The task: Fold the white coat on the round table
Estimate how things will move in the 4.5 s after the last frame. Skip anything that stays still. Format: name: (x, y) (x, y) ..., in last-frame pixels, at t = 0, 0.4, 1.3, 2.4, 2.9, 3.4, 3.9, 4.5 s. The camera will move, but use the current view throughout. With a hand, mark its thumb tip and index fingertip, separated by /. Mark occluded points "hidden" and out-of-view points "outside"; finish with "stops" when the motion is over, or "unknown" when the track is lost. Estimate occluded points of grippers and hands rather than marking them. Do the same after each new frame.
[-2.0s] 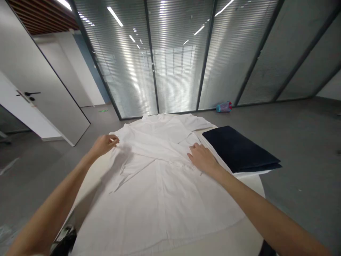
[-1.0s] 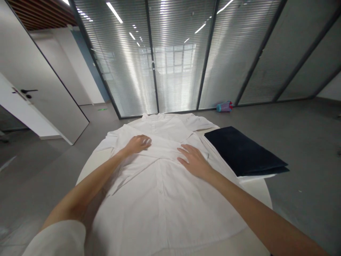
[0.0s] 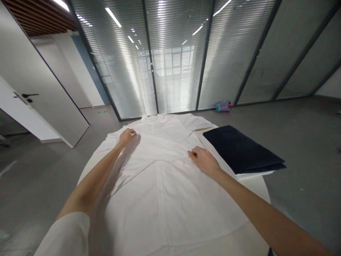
left hand: (140, 133)/(138, 133) (145, 117)/(143, 116) unknown
right hand: (188, 152)/(191, 159) (185, 158)/(188, 163) (185, 159)/(188, 163) (185, 159)/(187, 163) (185, 160)/(187, 163) (186, 165)/(186, 163) (192, 167)/(187, 163) (189, 164)/(189, 165)

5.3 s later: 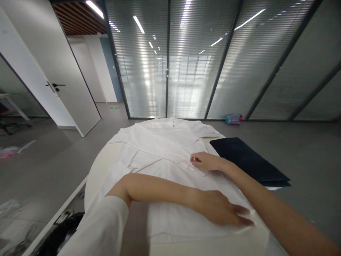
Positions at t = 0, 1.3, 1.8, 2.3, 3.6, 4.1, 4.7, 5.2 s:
white long-sleeved coat: (168, 165) (155, 166) (152, 168) (152, 168) (154, 166) (157, 167) (164, 166) (165, 165)
left hand: (235, 220)/(251, 226) (170, 206)/(176, 204) (174, 229)/(170, 224) (176, 230)/(171, 226) (126, 138)/(125, 138) (133, 133)/(131, 134) (154, 125)/(153, 125) (158, 127)/(159, 126)
right hand: (194, 162)/(192, 163) (183, 126)/(186, 125) (165, 128)/(165, 128) (163, 128)/(166, 127) (88, 228)/(78, 229) (105, 216)/(115, 219) (122, 229)/(135, 230) (143, 226)/(152, 224)

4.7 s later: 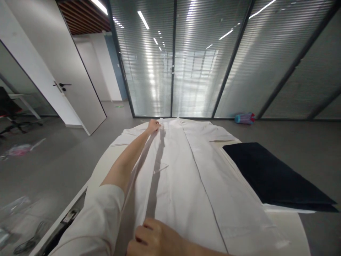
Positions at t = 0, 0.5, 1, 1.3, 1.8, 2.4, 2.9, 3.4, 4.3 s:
left hand: (159, 127)/(159, 126) (164, 128)/(165, 128) (165, 129)/(166, 128) (166, 135)/(169, 134) (163, 146)/(168, 146) (167, 132)/(167, 128) (166, 127)/(166, 125) (163, 126)/(162, 124) (176, 155)/(173, 145)
right hand: outside (147, 255)/(159, 253) (158, 253)/(167, 251) outside/(171, 255) outside/(172, 255) outside/(169, 254) (158, 253)/(164, 247) outside/(167, 248) outside

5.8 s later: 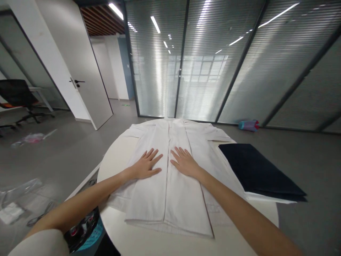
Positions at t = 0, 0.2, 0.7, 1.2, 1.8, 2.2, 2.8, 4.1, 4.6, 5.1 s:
white long-sleeved coat: (168, 166) (168, 165) (168, 165) (168, 166) (168, 168) (168, 167) (168, 167) (168, 167) (170, 151) (170, 148)
left hand: (161, 169)/(163, 155) (161, 171)/(163, 156) (163, 176)/(163, 158) (170, 195)/(178, 173) (164, 205)/(178, 195) (125, 203)/(142, 202) (128, 197)/(146, 192) (131, 182)/(149, 180) (146, 158)/(142, 165) (151, 152)/(143, 157)

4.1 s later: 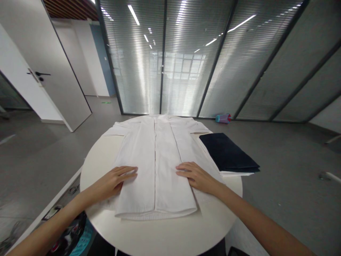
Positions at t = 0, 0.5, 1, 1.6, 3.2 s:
white long-sleeved coat: (156, 161) (157, 145) stops
left hand: (120, 180)/(139, 175) (134, 155)/(130, 162) (139, 149)/(131, 154) (141, 141)/(140, 136) (157, 158)/(156, 145)
right hand: (185, 177)/(176, 176) (176, 151)/(178, 159) (177, 151)/(179, 156) (171, 144)/(172, 137) unknown

